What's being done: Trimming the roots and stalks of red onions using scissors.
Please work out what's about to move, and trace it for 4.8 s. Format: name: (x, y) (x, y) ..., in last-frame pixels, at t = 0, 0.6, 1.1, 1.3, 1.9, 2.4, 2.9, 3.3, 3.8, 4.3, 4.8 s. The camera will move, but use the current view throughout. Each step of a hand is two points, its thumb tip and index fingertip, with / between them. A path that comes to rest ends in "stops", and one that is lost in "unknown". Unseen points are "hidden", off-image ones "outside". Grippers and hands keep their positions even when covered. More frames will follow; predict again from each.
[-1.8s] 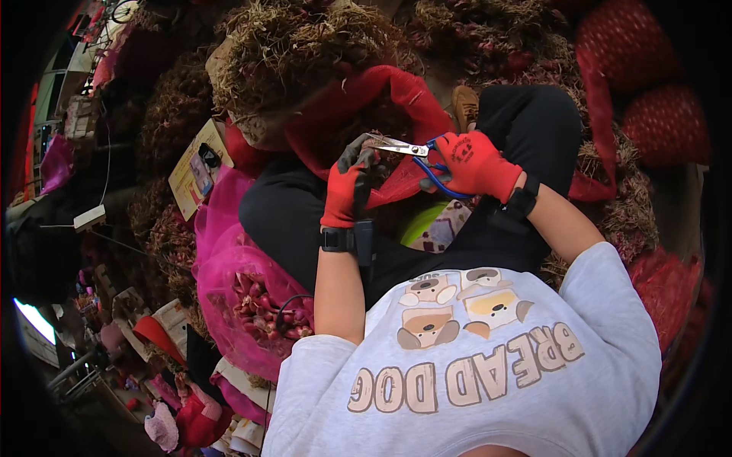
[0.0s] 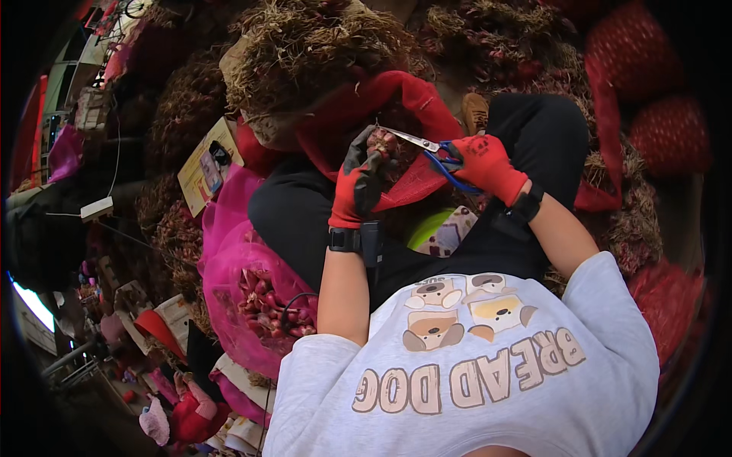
blue-handled scissors: (435, 150) (411, 124) (406, 121) (408, 119) (400, 125) (414, 116) (436, 161) (444, 169) (440, 169) (435, 145) (409, 122)
small red onion cluster: (382, 145) (404, 154) (397, 158) (393, 158) (395, 157) (398, 146) (373, 146) (379, 146) (383, 146) (391, 150) (398, 146)
left hand: (376, 150)/(374, 129) (399, 170)/(391, 140) (388, 161)/(387, 147) (383, 160)/(383, 147) (397, 165)/(391, 165) (402, 161)/(402, 143) (355, 142)/(367, 132) (358, 141)/(373, 130) (362, 140)/(378, 133) (388, 155)/(387, 139) (381, 146)/(392, 138)
right hand: (442, 167)/(456, 156) (413, 136)/(401, 140) (408, 143)/(404, 148) (409, 145)/(405, 146) (401, 154)/(408, 132) (414, 140)/(408, 143) (450, 179)/(453, 163) (460, 190)/(462, 173) (454, 193)/(458, 171) (446, 164)/(456, 150) (409, 154)/(417, 131)

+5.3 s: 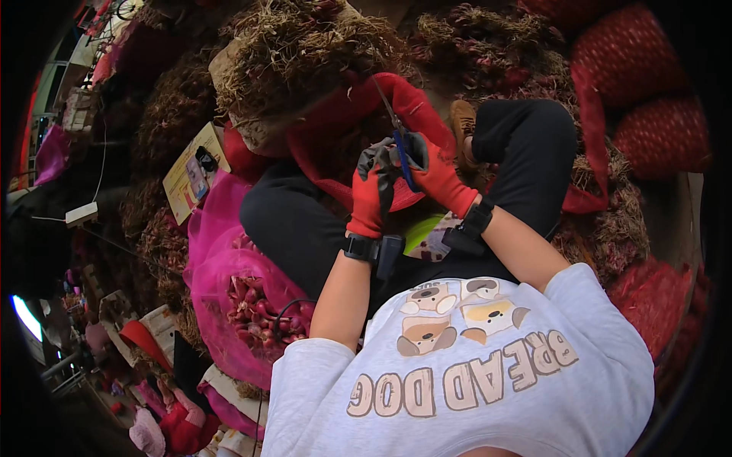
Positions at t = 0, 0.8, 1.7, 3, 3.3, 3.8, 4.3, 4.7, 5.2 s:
blue-handled scissors: (397, 131) (410, 106) (396, 113) (399, 100) (392, 101) (389, 115) (386, 117) (345, 52) (343, 75)
small red onion cluster: (391, 153) (381, 140) (387, 150) (383, 145) (384, 143) (394, 156) (387, 156) (365, 150) (361, 145)
left hand: (387, 156)/(392, 147) (363, 147)/(369, 132) (370, 151)/(378, 133) (369, 150)/(373, 134) (377, 147)/(380, 131) (395, 159)/(387, 134) (387, 158)/(376, 135) (363, 156)/(364, 144) (345, 155)/(350, 143)
right hand: (400, 160)/(402, 139) (400, 130)/(391, 122) (395, 145)/(392, 136) (405, 126)/(392, 123) (396, 129)/(386, 122) (393, 134)/(388, 129) (388, 139)/(386, 138) (345, 64)/(354, 65) (352, 96)/(348, 87)

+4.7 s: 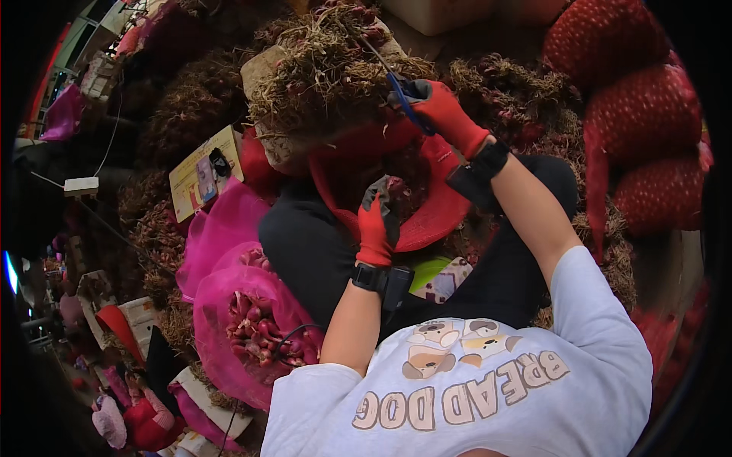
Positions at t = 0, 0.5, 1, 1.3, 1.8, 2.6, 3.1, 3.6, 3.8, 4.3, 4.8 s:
blue-handled scissors: (396, 87) (393, 111) (435, 156) (437, 152) (442, 156) (424, 159) (428, 152) (417, 159) (432, 151) stops
small red onion cluster: (393, 186) (390, 181) (426, 199) (422, 197) (426, 197) (420, 199) (416, 196) stops
left hand: (391, 193)/(393, 180) (373, 188)/(379, 177) (411, 196)/(420, 190) (411, 197)/(414, 183) (420, 199)/(419, 177) (419, 202)/(418, 182) (417, 186)/(416, 176) (419, 208)/(408, 177) (421, 209)/(415, 184) (416, 205)/(411, 192) (410, 194)/(413, 180)
right hand: (395, 100)/(400, 101) (398, 135)/(394, 124) (433, 184)/(424, 183) (438, 179)/(427, 177) (441, 173)/(427, 173) (426, 193)/(423, 185) (430, 186)/(425, 186) (423, 187)/(418, 183) (428, 181)/(421, 183) (423, 186)/(420, 187) (425, 180)/(421, 179)

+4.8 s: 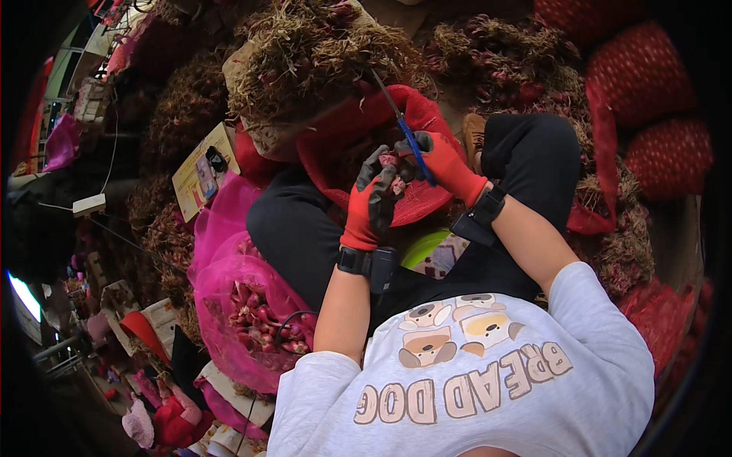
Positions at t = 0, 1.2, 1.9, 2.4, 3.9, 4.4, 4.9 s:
blue-handled scissors: (404, 125) (399, 130) (395, 137) (411, 122) (407, 130) (417, 120) (424, 116)
left hand: (387, 169)/(390, 153) (374, 168)/(382, 154) (389, 176)/(387, 157) (381, 167)/(386, 152) (379, 172)/(382, 160) (374, 171)/(374, 165) (386, 180)/(381, 170)
right hand: (402, 152)/(399, 152) (399, 157)/(399, 147) (403, 166)/(397, 158) (411, 155)/(406, 153) (408, 164)/(401, 156) (415, 154)/(402, 148) (413, 150)/(407, 134)

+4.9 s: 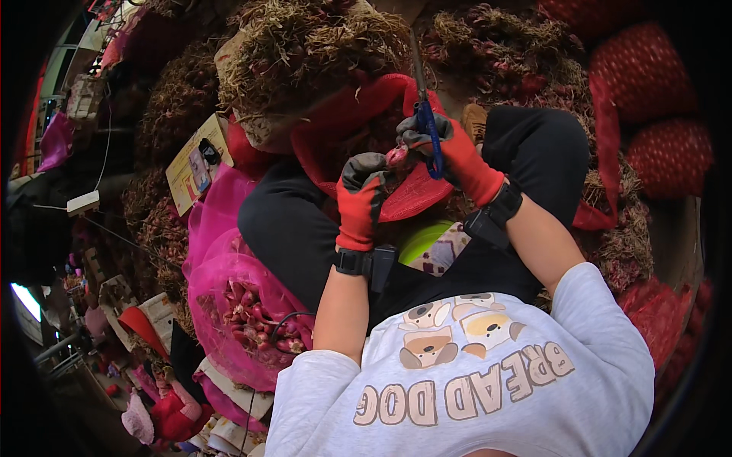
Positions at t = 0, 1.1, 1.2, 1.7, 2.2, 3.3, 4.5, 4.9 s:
blue-handled scissors: (424, 107) (417, 136) (420, 153) (424, 159) (423, 162) (402, 148) (418, 176) (418, 174)
small red onion cluster: (396, 158) (365, 152) (365, 153) (370, 156) (372, 157) (392, 161) (357, 152) (356, 152)
left hand: (383, 173)/(378, 162) (348, 156)/(366, 148) (345, 156)/(364, 150) (366, 167)/(370, 157) (365, 164)/(371, 155) (388, 171)/(389, 151) (367, 165)/(350, 136) (363, 161)/(356, 145)
right hand: (412, 143)/(406, 126) (421, 161)/(422, 139) (428, 178)/(430, 152) (442, 181)/(444, 154) (441, 181)/(446, 162) (406, 173)/(401, 153) (431, 191)/(435, 184) (430, 190)/(432, 181)

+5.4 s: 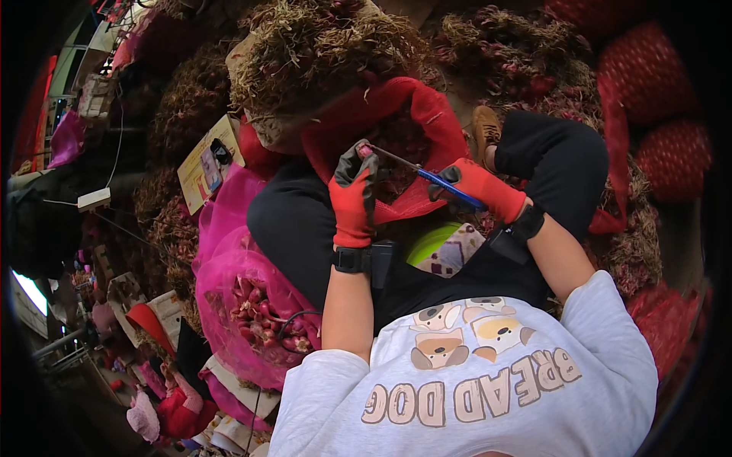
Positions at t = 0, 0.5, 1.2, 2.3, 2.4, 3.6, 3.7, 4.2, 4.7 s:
blue-handled scissors: (422, 173) (422, 170) (447, 166) (437, 150) (436, 149) (455, 141) (446, 153) (451, 154) (428, 149)
small red onion cluster: (364, 151) (361, 146) (372, 172) (364, 157) (364, 157) hidden hidden hidden hidden
left hand: (372, 158)/(371, 147) (364, 157)/(361, 136) (365, 169)/(364, 155) (361, 163)/(356, 137) (361, 163)/(355, 136) (439, 201)/(425, 182) (439, 210)/(430, 202) (368, 154)/(350, 139) (374, 160)/(372, 153)
right hand: (436, 192)/(436, 194) (435, 191)/(435, 198) (450, 181)/(461, 171) (452, 170)/(460, 148) (450, 169)/(459, 147) (465, 164)/(477, 147) (458, 171)/(470, 153) (458, 180)/(470, 159) (434, 172)/(448, 157)

